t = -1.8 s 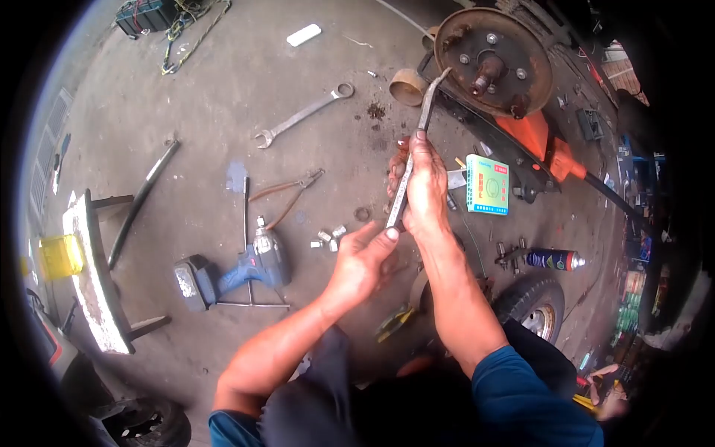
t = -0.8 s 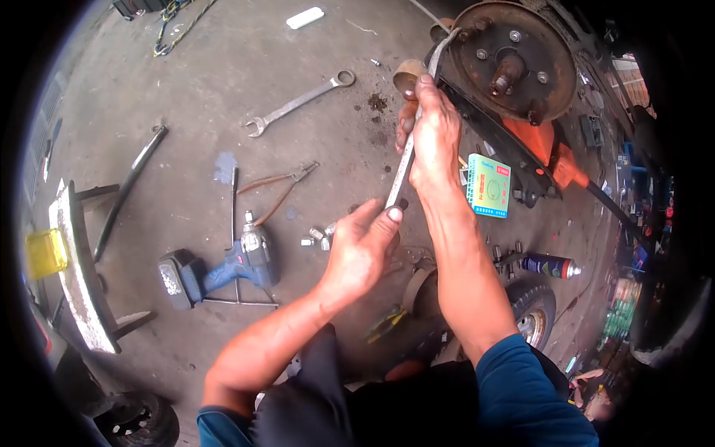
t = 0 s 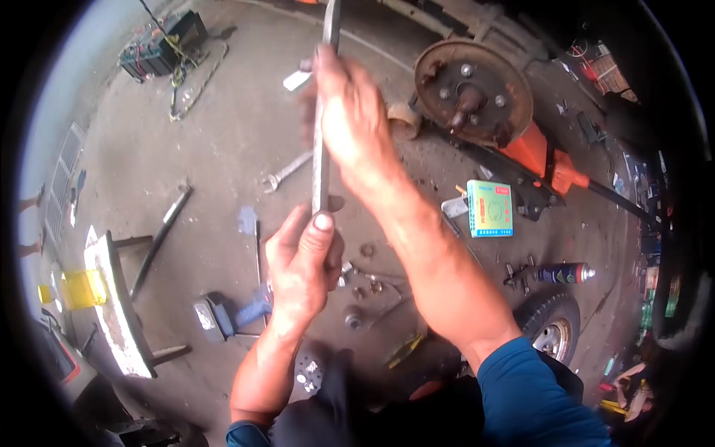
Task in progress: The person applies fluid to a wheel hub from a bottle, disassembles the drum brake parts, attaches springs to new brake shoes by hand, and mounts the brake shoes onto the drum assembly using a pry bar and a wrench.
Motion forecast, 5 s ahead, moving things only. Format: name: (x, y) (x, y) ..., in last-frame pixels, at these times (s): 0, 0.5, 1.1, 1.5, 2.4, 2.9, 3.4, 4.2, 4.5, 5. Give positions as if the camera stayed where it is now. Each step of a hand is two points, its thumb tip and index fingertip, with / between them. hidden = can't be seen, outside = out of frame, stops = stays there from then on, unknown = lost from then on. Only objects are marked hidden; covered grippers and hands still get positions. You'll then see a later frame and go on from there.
long steel pry bar with bent tip: (322, 117) (248, 228) (240, 227) (268, 247) stops
left hand: (325, 212)/(338, 209) (237, 274)/(231, 266) (229, 276)/(221, 274) (242, 245)/(236, 232) (295, 245)/(294, 229) (301, 265)/(305, 250) (391, 312)/(389, 301) (426, 334)/(434, 327) stops
right hand: (327, 58)/(313, 85) (458, 250)/(459, 220) (520, 297)/(526, 287) (515, 335)/(528, 320) (495, 370)/(515, 355) (500, 373)/(521, 358) (506, 377)/(520, 366) (469, 334)/(478, 317) (476, 335)/(498, 314) (496, 319)/(505, 306)

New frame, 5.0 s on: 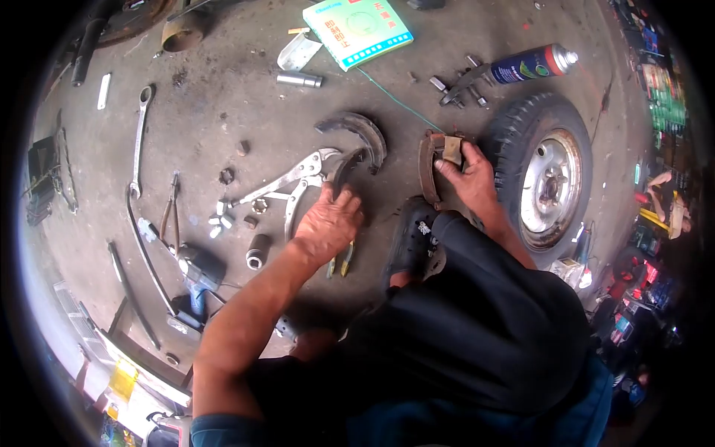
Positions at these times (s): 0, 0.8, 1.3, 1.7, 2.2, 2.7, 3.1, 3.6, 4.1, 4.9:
curved brake shoe with spring: (341, 179) (329, 190) (308, 211) (306, 207) (314, 206) (364, 213) (426, 228) (454, 195) (467, 190) (434, 198)
curved dark grey brake shoe: (362, 126) (362, 126) (362, 126) (362, 126) (362, 126) (362, 126) (362, 126) (358, 125) (353, 123) (299, 145)
pair of rusty brown brake shoes: (439, 159) (460, 142) (443, 143) (471, 119) stops
left hand: (346, 226)/(354, 210) (349, 227)/(356, 212) (285, 195)/(303, 175) (280, 189)/(303, 161) (284, 186)/(316, 159) (344, 229)/(348, 196) (333, 168)/(354, 137) (376, 168)/(393, 149) (378, 159)/(387, 145) (281, 169)/(286, 140)
right hand: (439, 166)/(446, 142) (477, 139)/(478, 117) (444, 124)/(453, 99) (365, 224)/(346, 196) (375, 179)/(364, 178) (399, 181)/(382, 180) (428, 188)/(417, 174) (455, 169)/(439, 143) (465, 161)/(451, 136) (434, 157)/(418, 130)

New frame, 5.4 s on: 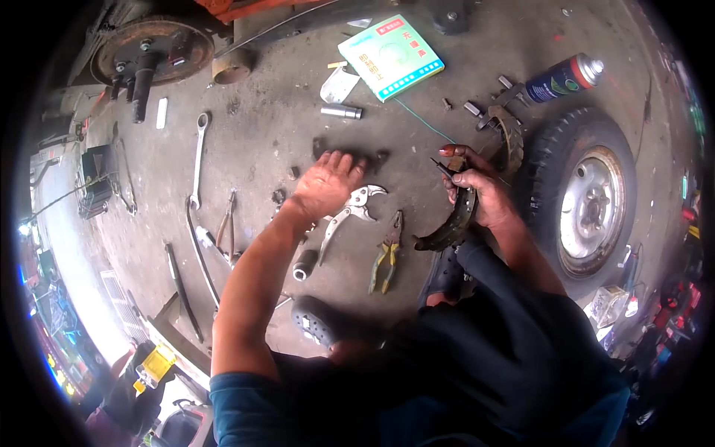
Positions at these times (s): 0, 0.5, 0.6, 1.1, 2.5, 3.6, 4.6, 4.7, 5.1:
curved brake shoe with spring: (460, 219) (443, 187) (407, 198) (244, 220) (250, 210) (235, 220) (109, 129) (97, 136) (66, 146)
curved dark grey brake shoe: (344, 163) (286, 185) (261, 198) (207, 208) (232, 237) (204, 215) (77, 132) (75, 135) (75, 127)
left hand: (345, 185)/(357, 160) (272, 158)/(288, 142) (241, 172)/(258, 155) (181, 207)/(205, 201) (186, 216)/(207, 211) (171, 225)/(187, 215) (60, 129)/(61, 89) (59, 132)/(58, 95) unknown
right hand: (461, 179)/(445, 152) (418, 135)/(387, 69) (369, 131)/(326, 50) (203, 180)/(193, 118) (223, 183)/(220, 147) (205, 195)/(206, 149) (62, 110)/(72, 70) unknown

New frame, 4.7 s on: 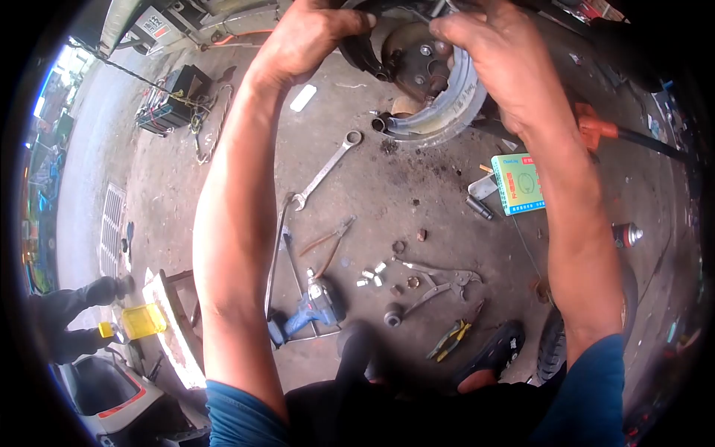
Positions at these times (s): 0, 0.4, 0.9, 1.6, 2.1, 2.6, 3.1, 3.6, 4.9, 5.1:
curved brake shoe with spring: (456, 107) (442, 72) (455, 79) (453, 108) (449, 149) (430, 161) (427, 137) stops
curved dark grey brake shoe: (357, 47) (350, 38) (367, 25) (442, 48) stops
left hand: (369, 23)/outside (359, 13)/outside (378, 15)/outside (317, 7)/(334, 10) (424, 4)/outside (457, 33)/outside (410, 102)/(392, 92) (406, 106)/(395, 109) (401, 106)/(407, 106) (403, 104)/(411, 101)
right hand: (444, 28)/(439, 4) outside outside (464, 30)/(488, 11) (494, 93)/(512, 83) (475, 128)/(485, 124) (474, 121)/(473, 113) (465, 116)/(473, 122) (449, 111)/(467, 87) (449, 107)/(471, 84)

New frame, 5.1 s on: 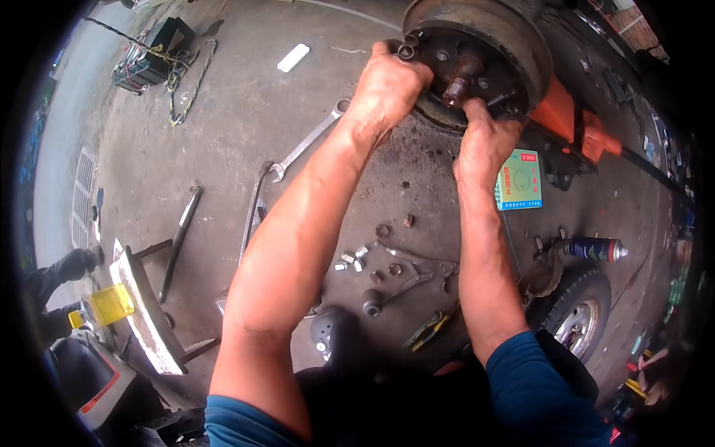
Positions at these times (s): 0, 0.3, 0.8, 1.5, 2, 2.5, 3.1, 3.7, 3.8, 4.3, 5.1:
left hand: (419, 80)/(428, 78) (421, 74)/(416, 56) (426, 68)/(412, 45) (425, 72)/(421, 57) (426, 80)/(424, 76) (422, 76)/(416, 64) (430, 83)/(440, 75) (428, 77)/(425, 61) (431, 74)/(423, 52) (434, 66)/(430, 37) (428, 77)/(428, 70)
right hand: (472, 94)/(500, 74) (471, 96)/(497, 73) (475, 97)/(485, 84) (476, 101)/(507, 97) (478, 101)/(504, 88) (471, 98)/(504, 81) (468, 103)/(484, 77) (470, 96)/(503, 80) (470, 90)/(507, 81) (458, 83)/(496, 62) (468, 96)/(499, 73)

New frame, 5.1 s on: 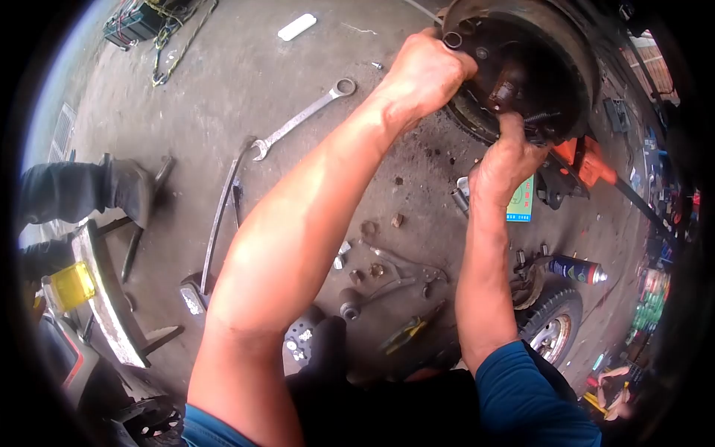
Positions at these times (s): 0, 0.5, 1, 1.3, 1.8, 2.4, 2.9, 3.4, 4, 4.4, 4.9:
large silver combination wrench: (302, 116) (302, 116) (302, 116) (302, 116) (302, 116) (297, 118) (316, 119) (345, 116) (415, 121) (432, 109) (427, 90)
left hand: (464, 73)/(462, 65) (465, 71)/(475, 69) (464, 79)/(460, 58) (469, 61)/(449, 40) (469, 78)/(444, 50) (258, 171)/(257, 146) (288, 158)/(284, 152) (399, 167)/(398, 175) (460, 166)/(455, 169) (470, 165)/(464, 167) (456, 159)/(448, 161)
right hand: (506, 103)/(539, 87) (502, 103)/(529, 79) (509, 105)/(511, 93) (513, 105)/(511, 98) (513, 111)/(515, 107) (501, 122)/(524, 110) (501, 123)/(537, 104) (504, 119)/(539, 104) (505, 116)/(535, 106) stops

